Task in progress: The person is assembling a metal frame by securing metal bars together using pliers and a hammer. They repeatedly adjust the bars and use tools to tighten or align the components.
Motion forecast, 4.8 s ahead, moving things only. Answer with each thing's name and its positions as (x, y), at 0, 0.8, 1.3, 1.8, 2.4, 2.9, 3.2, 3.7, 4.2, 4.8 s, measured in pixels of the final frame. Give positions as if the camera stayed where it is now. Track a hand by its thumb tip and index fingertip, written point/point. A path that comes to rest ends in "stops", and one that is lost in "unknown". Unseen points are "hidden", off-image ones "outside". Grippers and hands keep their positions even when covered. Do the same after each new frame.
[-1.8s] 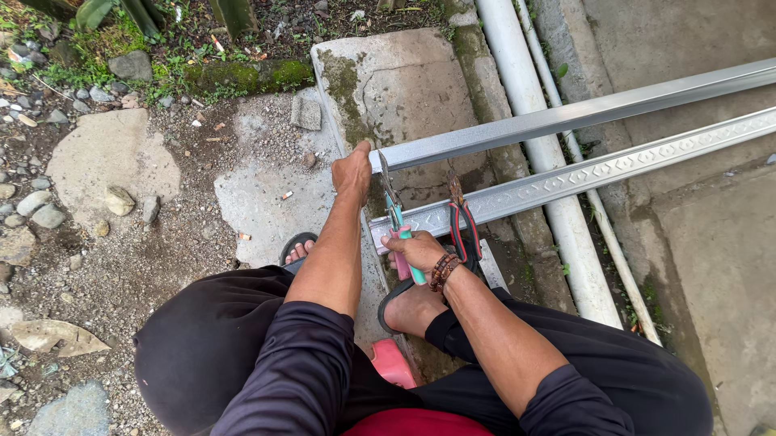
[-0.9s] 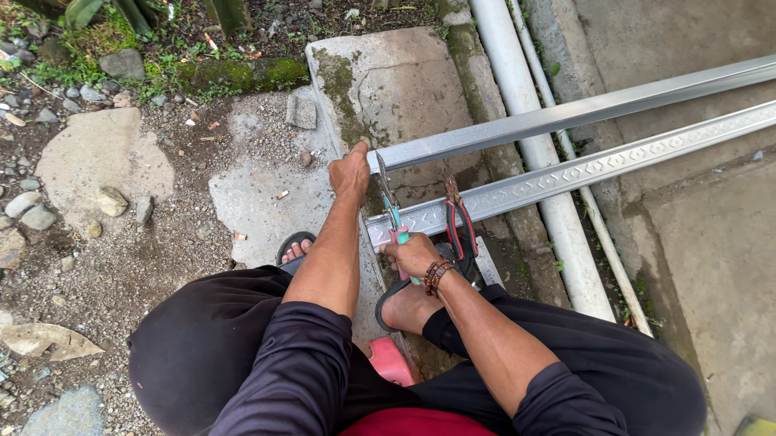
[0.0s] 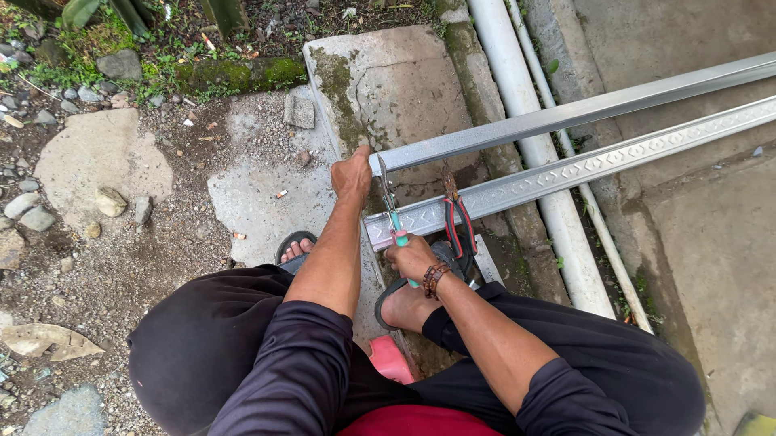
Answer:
right hand: (386, 251)/(390, 254) (397, 250)/(396, 253) (386, 240)/(394, 253) (396, 253)/(400, 256) (399, 254)/(399, 259) (402, 247)/(408, 257) (399, 246)/(404, 254) (400, 254)/(401, 258) (410, 279)/(383, 248) (415, 270)/(390, 248)

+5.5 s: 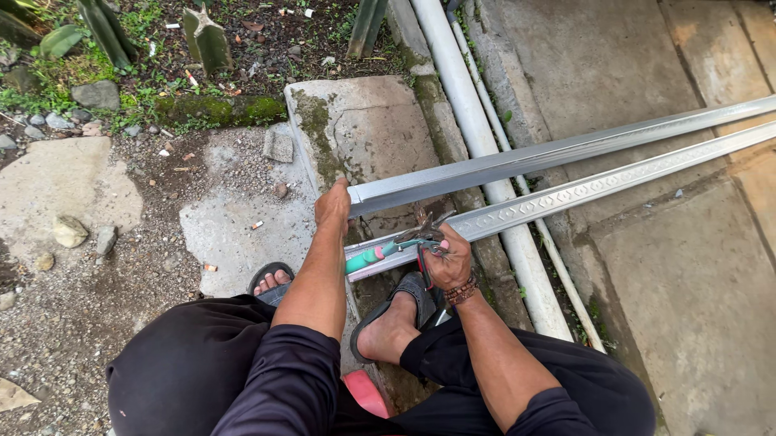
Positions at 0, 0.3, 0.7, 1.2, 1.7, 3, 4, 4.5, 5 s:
silver metal channel with bright pink end: (519, 161) (518, 162) (517, 162) (511, 163) (512, 162) (501, 166) (508, 170) stops
teal and pink tin snips: (407, 241) (409, 239) (424, 224) (499, 228) (480, 233) (491, 232) stops
left hand: (344, 177)/(343, 200) (347, 177)/(342, 201) (347, 176)/(342, 199) (337, 175)/(337, 193) (329, 179)/(326, 194) (331, 182)/(329, 197) (314, 186)/(344, 206) (352, 206)/(350, 197) (348, 204)/(346, 206)
right hand: (426, 246)/(422, 237) (420, 248)/(414, 243) (432, 242)/(424, 236) (468, 243)/(469, 244) (458, 243)/(456, 248) outside (374, 197)/(373, 191) (381, 198)/(382, 171) (413, 276)/(434, 246)

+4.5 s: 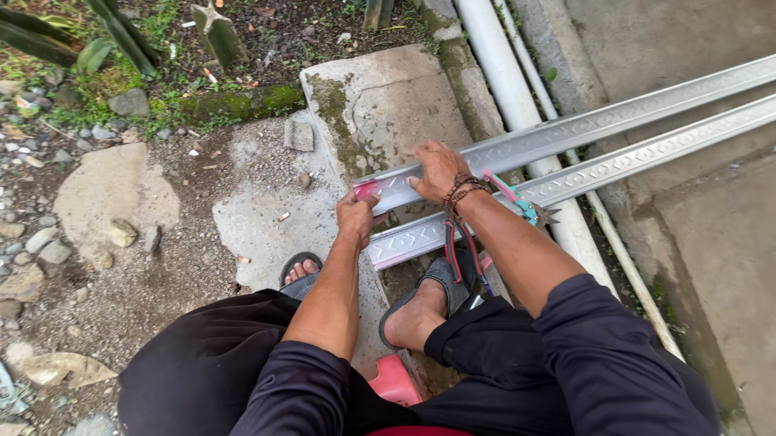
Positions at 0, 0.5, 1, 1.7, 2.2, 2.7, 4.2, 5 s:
silver metal channel with bright pink end: (553, 138) (553, 135) (553, 135) (547, 139) (547, 139) (547, 139) (540, 148) (538, 152)
red and black pliers: (453, 237) (453, 224) (450, 225) (373, 151) (373, 125) (368, 132) (369, 149) (369, 141)
left hand: (380, 190)/(377, 181) (376, 188)/(374, 190) (381, 192)/(374, 191) (397, 179)/(390, 133) (398, 173)/(384, 137) (396, 181)/(379, 146) (372, 182)/(360, 157) (371, 178)/(358, 151)
right hand: (408, 180)/(407, 152) (448, 258)/(469, 226) (483, 235)/(476, 231) (397, 148)/(390, 143) (387, 138)/(390, 121) (391, 156)/(394, 151) (372, 211)/(371, 189) (389, 233)/(380, 191)

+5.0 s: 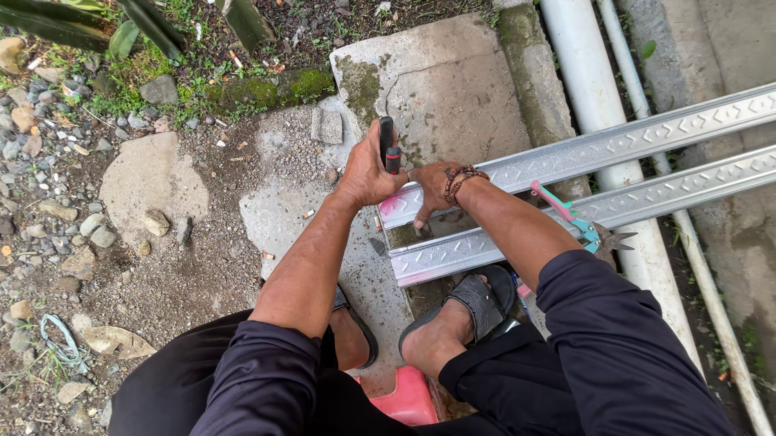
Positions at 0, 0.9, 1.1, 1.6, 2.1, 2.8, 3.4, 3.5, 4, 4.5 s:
red and black pliers: (389, 153) (387, 145) (383, 142) (387, 138) (396, 144) (380, 131) (383, 134) (384, 137) (378, 131) (365, 133)
left hand: (404, 173)/(391, 143) (402, 161)/(393, 129) (402, 160)/(392, 129) (399, 154)/(390, 119) (410, 164)/(394, 135) (397, 128)/(386, 113) (397, 126)/(390, 115) (398, 128)/(388, 116) (398, 127)/(388, 110) (382, 118)/(372, 98)
right hand: (422, 230)/(417, 181) (406, 178)/(443, 189) (404, 188)/(434, 187) (469, 169)/(492, 201) (445, 161)/(476, 204) (451, 171)/(479, 208) (456, 178)/(480, 208) (455, 179)/(479, 209) (451, 173)/(476, 208) (447, 170)/(474, 203)

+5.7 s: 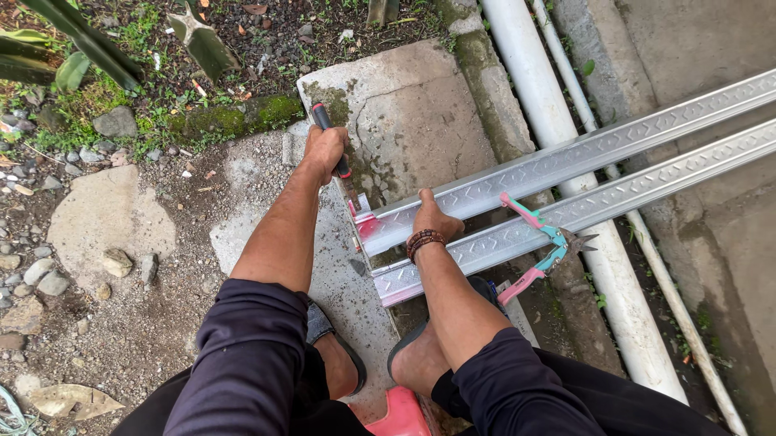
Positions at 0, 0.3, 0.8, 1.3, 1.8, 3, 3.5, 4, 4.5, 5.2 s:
silver metal channel with bright pink end: (580, 155) (577, 154) (575, 148) (576, 145) (575, 150) (582, 140) (569, 132) (563, 108) stops
silver metal channel with pale pink edge: (599, 203) (599, 203) (599, 203) (599, 203) (599, 203) (599, 203) (599, 203) (599, 203) (599, 203) (585, 175)
red and black pliers: (336, 154) (336, 156) (277, 120) (314, 145) (328, 141) (330, 164) (312, 131) (323, 137) (443, 161) (444, 208)
left hand: (349, 132)/(334, 128) (348, 133)/(331, 122) (284, 96)/(267, 78) (321, 130)/(314, 99) (337, 125)/(337, 99) (341, 136)/(341, 137) (310, 99)/(306, 100) (326, 101)/(318, 98) (454, 175)/(455, 131) (381, 243)/(359, 257)
right hand: (423, 190)/(447, 218) (422, 185)/(452, 219) (421, 174)/(457, 217) (418, 176)/(450, 214) (418, 187)/(450, 219) (410, 178)/(449, 214) (417, 159)/(442, 193) (413, 138)/(431, 141) (453, 136)/(397, 141) (428, 194)/(439, 181)

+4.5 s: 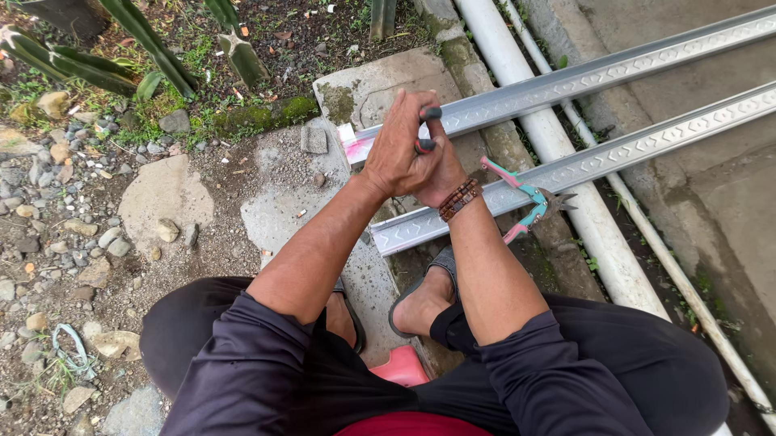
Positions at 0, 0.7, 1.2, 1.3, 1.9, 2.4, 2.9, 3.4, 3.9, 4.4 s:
silver metal channel with pale pink edge: (582, 166) (578, 162) (581, 157) (574, 153) (575, 151) (576, 147) (580, 148) (580, 156) stops
red and black pliers: (428, 131) (440, 185) (422, 200) (427, 200) (521, 207) (545, 225) (571, 224) (430, 216) (419, 243) (418, 244)
left hand: (436, 140)/(433, 100) (389, 225)/(371, 244) (399, 225)/(397, 226) (396, 219)/(393, 219) (390, 216)/(387, 219) (387, 212)/(388, 214) (391, 212)/(394, 212) (401, 215)/(400, 211) stops
right hand: (436, 111)/(392, 120) (424, 172)/(435, 162) (410, 191)/(417, 177) (415, 189)/(426, 177) (506, 193)/(512, 207) (530, 212)/(533, 224) (565, 202)/(573, 214) (419, 229)/(435, 210) (414, 250)/(413, 250) (417, 252)/(417, 253)

